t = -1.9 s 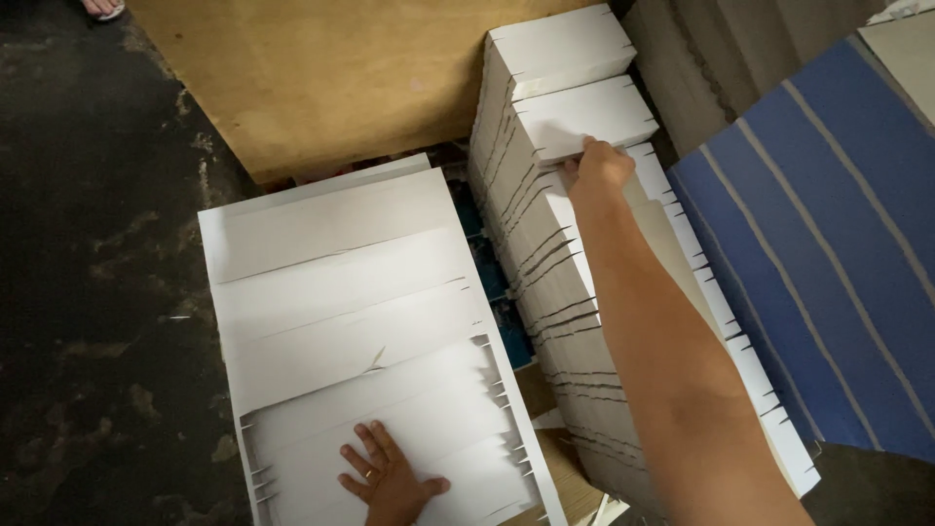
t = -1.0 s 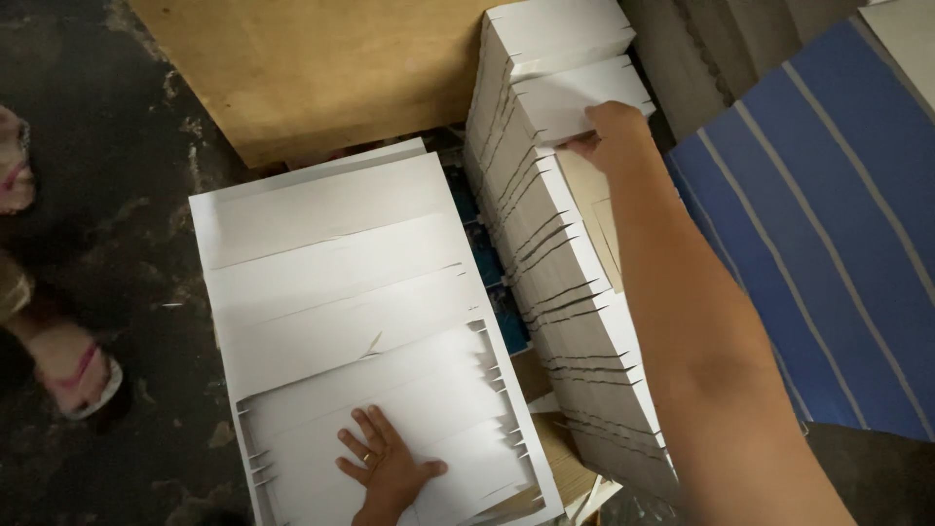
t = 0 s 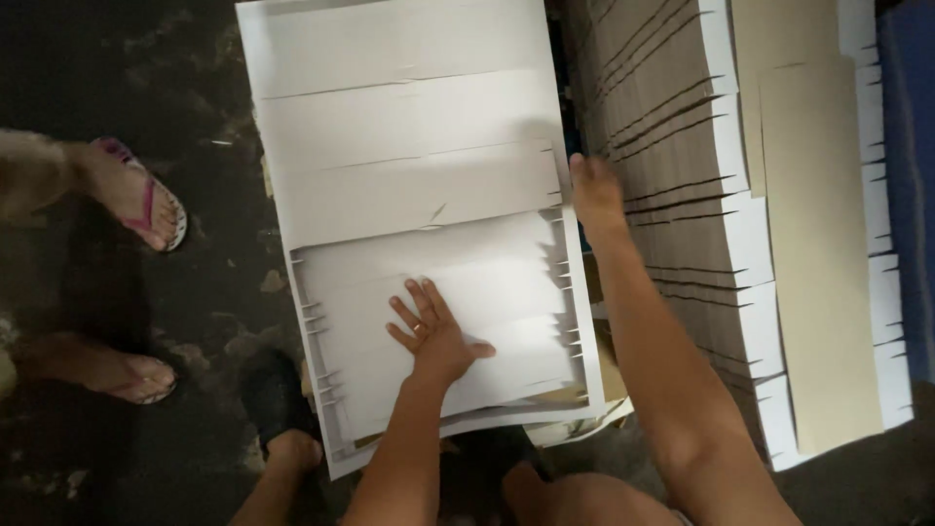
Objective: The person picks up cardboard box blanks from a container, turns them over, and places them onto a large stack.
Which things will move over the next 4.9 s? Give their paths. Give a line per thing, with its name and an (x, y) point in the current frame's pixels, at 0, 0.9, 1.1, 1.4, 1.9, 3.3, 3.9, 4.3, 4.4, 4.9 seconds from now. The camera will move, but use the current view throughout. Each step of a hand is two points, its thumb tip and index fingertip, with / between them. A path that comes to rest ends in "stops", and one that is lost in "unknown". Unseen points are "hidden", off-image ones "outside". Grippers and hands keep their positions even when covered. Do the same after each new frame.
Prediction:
bundle of white slotted box blanks: (494, 183) (490, 191) (499, 184) (491, 179) (496, 175) (490, 166) (551, 223) (561, 330) (587, 393) (728, 511)
large white die-cut cardboard sheets: (427, 222) (407, 224) (409, 225) (404, 225) (425, 223) stops
left hand: (495, 353)/(423, 284) (485, 194)/(505, 185) (481, 195)/(502, 181) (470, 193)/(490, 178) (433, 183)/(412, 160) (398, 151)/(385, 118) (388, 219)/(400, 195) (519, 308)/(508, 275) (550, 356)/(540, 317) (682, 489)/(665, 449)
right hand: (575, 155)/(576, 168) (556, 138)/(546, 181) (567, 137)/(544, 174) (575, 137)/(551, 170) (534, 130)/(557, 148) (528, 141)/(548, 149) (615, 219)/(607, 232) (626, 346)/(580, 320) (685, 388)/(634, 329) (837, 465)/(769, 452)

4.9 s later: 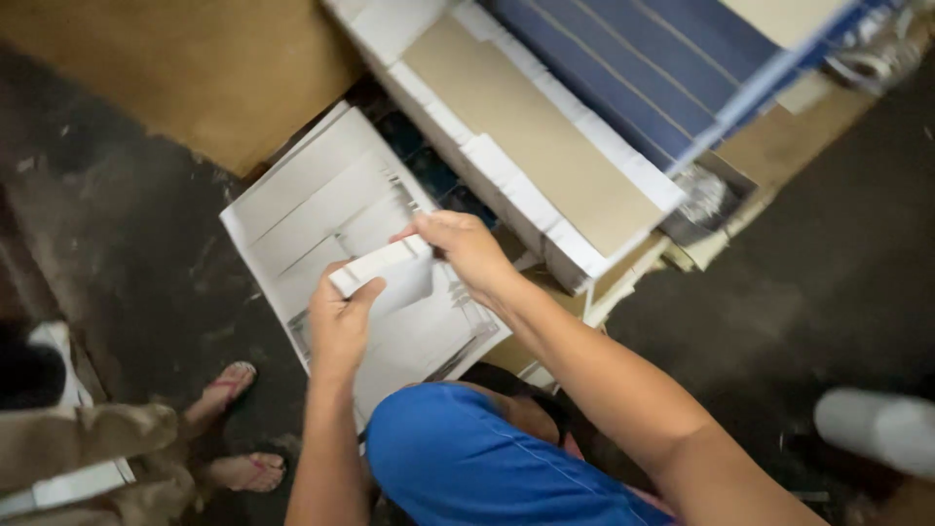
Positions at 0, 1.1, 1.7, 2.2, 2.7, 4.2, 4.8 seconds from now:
bundle of white slotted box blanks: (386, 273) (388, 251) (371, 298) (388, 280) (393, 6) outside hidden
left hand: (378, 280)/(365, 269) (374, 253)/(364, 235) (372, 304)/(358, 288) (385, 290)/(378, 281) (419, 320)/(354, 306) (424, 315)/(360, 306) (414, 313)/(349, 303)
right hand: (414, 222)/(399, 238) (484, 260)/(485, 205) (383, 298)/(381, 281) (411, 277)/(406, 261) (411, 28)/(411, 27) (365, 32)/outside (357, 175)/(356, 167)

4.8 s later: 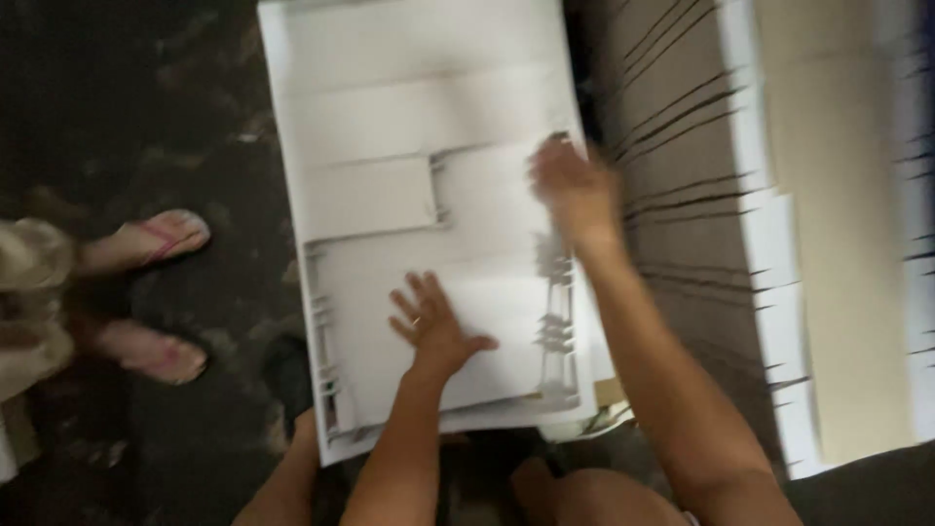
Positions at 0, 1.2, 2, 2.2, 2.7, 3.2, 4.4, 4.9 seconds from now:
bundle of white slotted box blanks: (371, 196) (385, 189) (363, 191) (378, 180) (477, 179) (414, 243) (415, 322) (420, 340)
large white die-cut cardboard sheets: (435, 222) (470, 223) (465, 224) (463, 222) (459, 237) (438, 228) stops
left hand: (497, 344)/(425, 278) (292, 164)/(322, 196) (299, 159)/(316, 186) (290, 154)/(316, 186) (289, 165)/(302, 191) (377, 266)/(360, 246) (412, 317)/(405, 308) (416, 334)/(408, 317)
right hand: (563, 159)/(562, 143) (412, 175)/(420, 159) (370, 182)/(398, 172) (400, 170)/(425, 159) (523, 163)/(536, 169) (459, 244)/(460, 218) (446, 261)/(431, 252) (461, 249)/(455, 262)

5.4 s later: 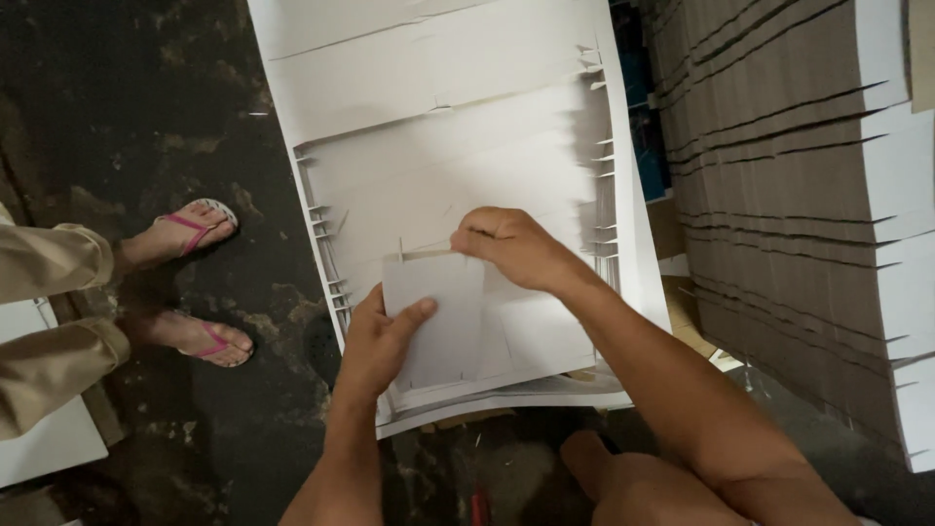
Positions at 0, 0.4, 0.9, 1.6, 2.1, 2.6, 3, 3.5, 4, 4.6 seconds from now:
bundle of white slotted box blanks: (435, 314) (442, 301) (410, 292) (484, 352) (519, 355) (503, 349) (527, 336) (545, 359) (535, 360) (502, 321)
left hand: (430, 300)/(419, 287) (431, 313)/(421, 286) (412, 324)/(411, 309) (488, 343)/(466, 320) (515, 348)/(513, 306) (512, 335)/(509, 299) (525, 348)/(525, 306) (531, 373)/(529, 335) (530, 362)/(513, 333) (537, 316)/(531, 299)
right hand: (453, 241)/(461, 256) (464, 232)/(476, 250) (647, 366)/(643, 378) (852, 422)/(860, 424) (571, 284)/(539, 272) (521, 269)/(523, 268) (543, 266)/(548, 276) (737, 315)/(721, 327) outside (576, 341)/(597, 281)

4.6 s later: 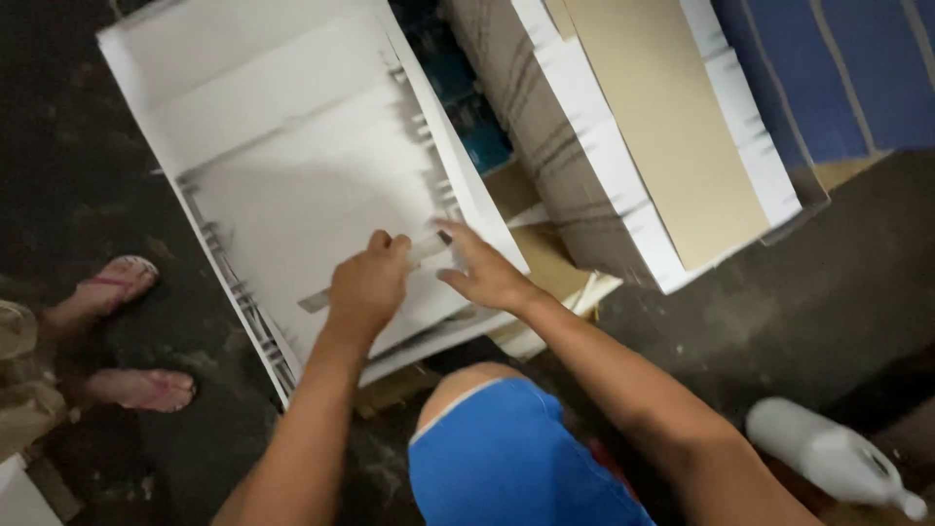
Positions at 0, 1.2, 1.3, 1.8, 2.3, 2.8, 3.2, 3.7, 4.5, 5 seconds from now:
bundle of white slotted box blanks: (380, 273) (386, 277) (383, 257) (414, 233) outside outside outside outside hidden hidden
bundle of white slotted box blanks: (324, 73) (324, 73) (324, 73) (324, 73) (324, 73) (324, 73) (324, 73) (324, 73) (324, 73) (354, 76)
left hand: (410, 264)/(403, 252) (337, 283)/(322, 266) (333, 279)/(324, 265) (354, 262)/(358, 255) (418, 297)/(341, 270) (422, 297)/(345, 272) (423, 300)/(345, 273) (422, 298)/(344, 271) (362, 181)/(360, 184) (343, 73)/(377, 78)
right hand: (444, 274)/(444, 220) (473, 217)/(456, 192) (504, 222)/(468, 207) (443, 243)/(443, 241) outside outside outside outside (422, 19)/(435, 58) outside/(421, 37)

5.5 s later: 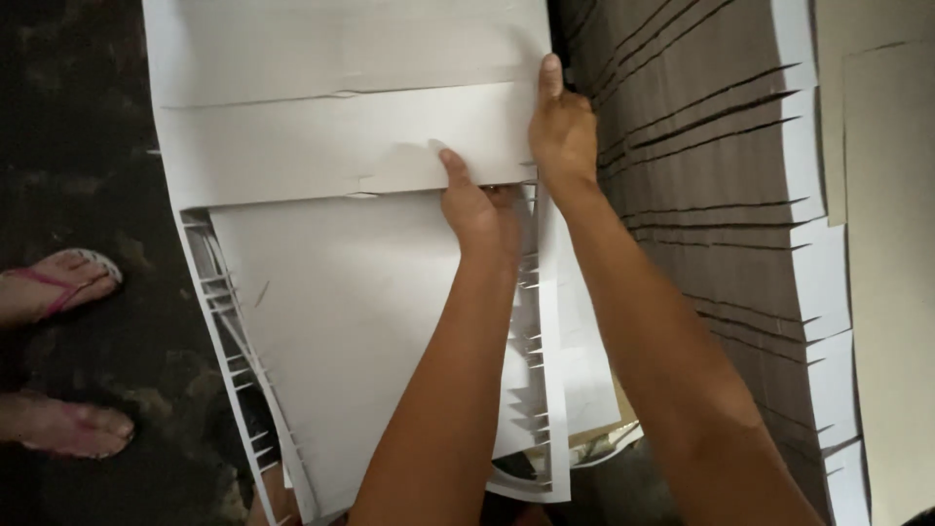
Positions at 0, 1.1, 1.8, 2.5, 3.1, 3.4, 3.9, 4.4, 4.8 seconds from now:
bundle of white slotted box blanks: (446, 137) (421, 162) (431, 185) (257, 406) (293, 415) outside outside outside outside
large white die-cut cardboard sheets: (368, 256) (346, 303) stops
left hand: (443, 153)/(472, 139) (348, 135)/(326, 86) (332, 148)/(309, 98) (259, 338)/(228, 318) (356, 305)/(332, 291) (356, 350)/(333, 321) (366, 394)/(347, 350) (380, 426)/(360, 380) (387, 443)/(368, 396)
right hand: (547, 59)/(534, 122) (481, 121)/(511, 109) (516, 156)/(519, 144) (379, 334)/(398, 225) (382, 297)/(370, 263) (382, 333)/(366, 291) (423, 249)/(411, 292) (403, 275)/(408, 298) (349, 383)/(367, 379)

